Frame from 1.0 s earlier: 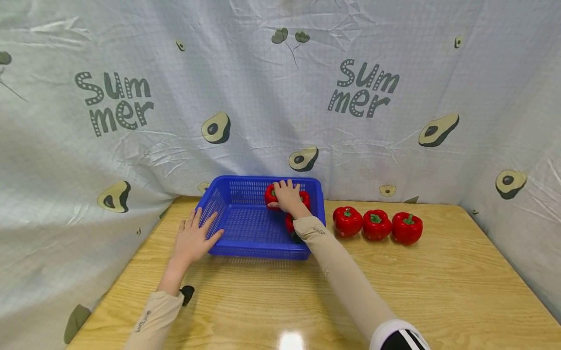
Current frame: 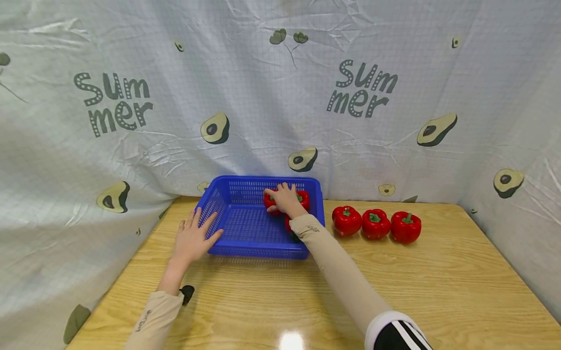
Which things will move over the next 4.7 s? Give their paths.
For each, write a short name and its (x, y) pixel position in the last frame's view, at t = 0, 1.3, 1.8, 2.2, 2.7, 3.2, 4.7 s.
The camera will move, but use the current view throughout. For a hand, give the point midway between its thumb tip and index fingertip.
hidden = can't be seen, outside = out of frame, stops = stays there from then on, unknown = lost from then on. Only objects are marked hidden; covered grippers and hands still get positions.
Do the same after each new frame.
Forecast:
right hand: (262, 201) (261, 198) (262, 191) (268, 193) (283, 203) (304, 212) (345, 215)

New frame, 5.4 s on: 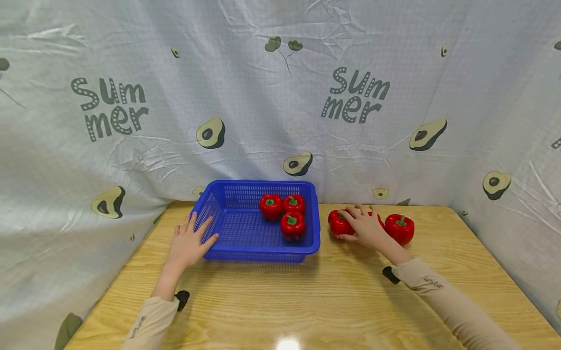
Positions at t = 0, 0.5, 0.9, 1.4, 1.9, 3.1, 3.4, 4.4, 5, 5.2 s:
red bell pepper: (343, 225) (345, 227) (345, 229) (344, 227) (338, 221) (294, 216) (278, 218) (269, 219) stops
right hand: (334, 224) (336, 227) (337, 229) (336, 226) (329, 220) (283, 215) (270, 216) (260, 217) (257, 220) (257, 220)

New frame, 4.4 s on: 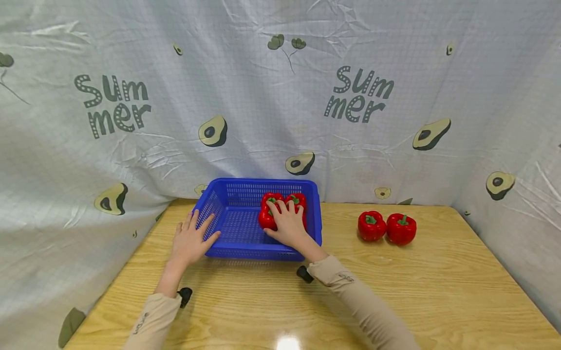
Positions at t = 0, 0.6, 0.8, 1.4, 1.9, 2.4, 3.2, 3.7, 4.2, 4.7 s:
right hand: (262, 215) (259, 218) (259, 219) (259, 219) (259, 218) (260, 213) (272, 219) (286, 228) (311, 231) (341, 228)

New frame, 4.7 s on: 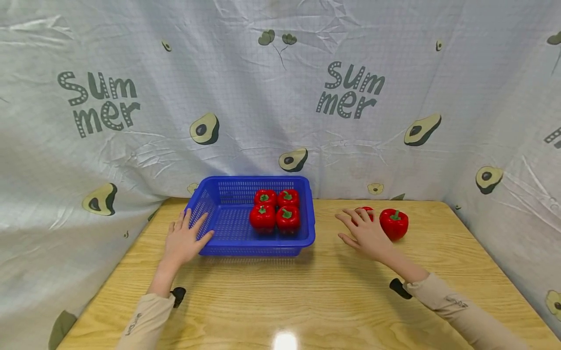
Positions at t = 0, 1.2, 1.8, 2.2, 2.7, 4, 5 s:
red bell pepper: (366, 217) (366, 217) (365, 222) (365, 221) (364, 222) (346, 220) (308, 205)
right hand: (333, 225) (356, 217) (357, 219) (356, 220) (355, 221) (335, 221) (297, 206)

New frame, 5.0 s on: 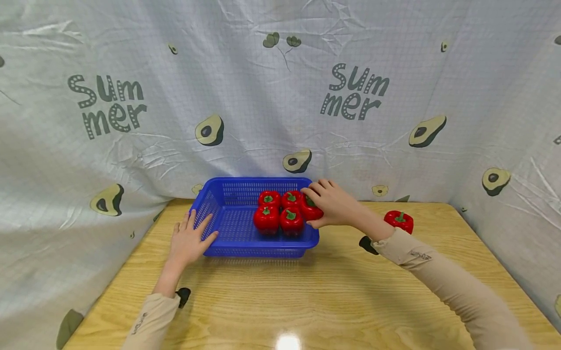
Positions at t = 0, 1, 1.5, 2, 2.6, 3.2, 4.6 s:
red bell pepper: (313, 206) (262, 190) (245, 188) (247, 189) (246, 192) (247, 199) (247, 203)
right hand: (301, 207) (251, 188) (235, 188) (236, 188) (235, 190) (236, 197) (240, 198)

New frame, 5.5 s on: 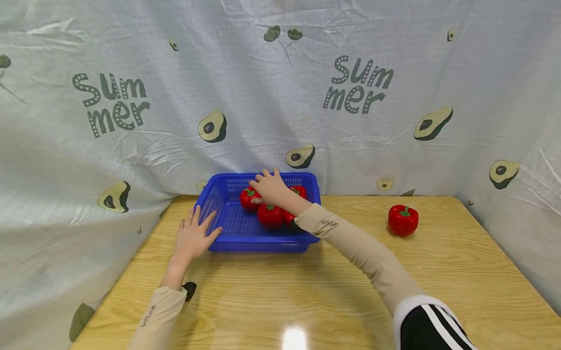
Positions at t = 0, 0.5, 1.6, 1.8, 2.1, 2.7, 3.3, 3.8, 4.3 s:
right hand: (247, 194) (258, 204) (308, 235) (320, 236) (344, 234) (385, 226) (399, 220) (396, 216) (390, 214)

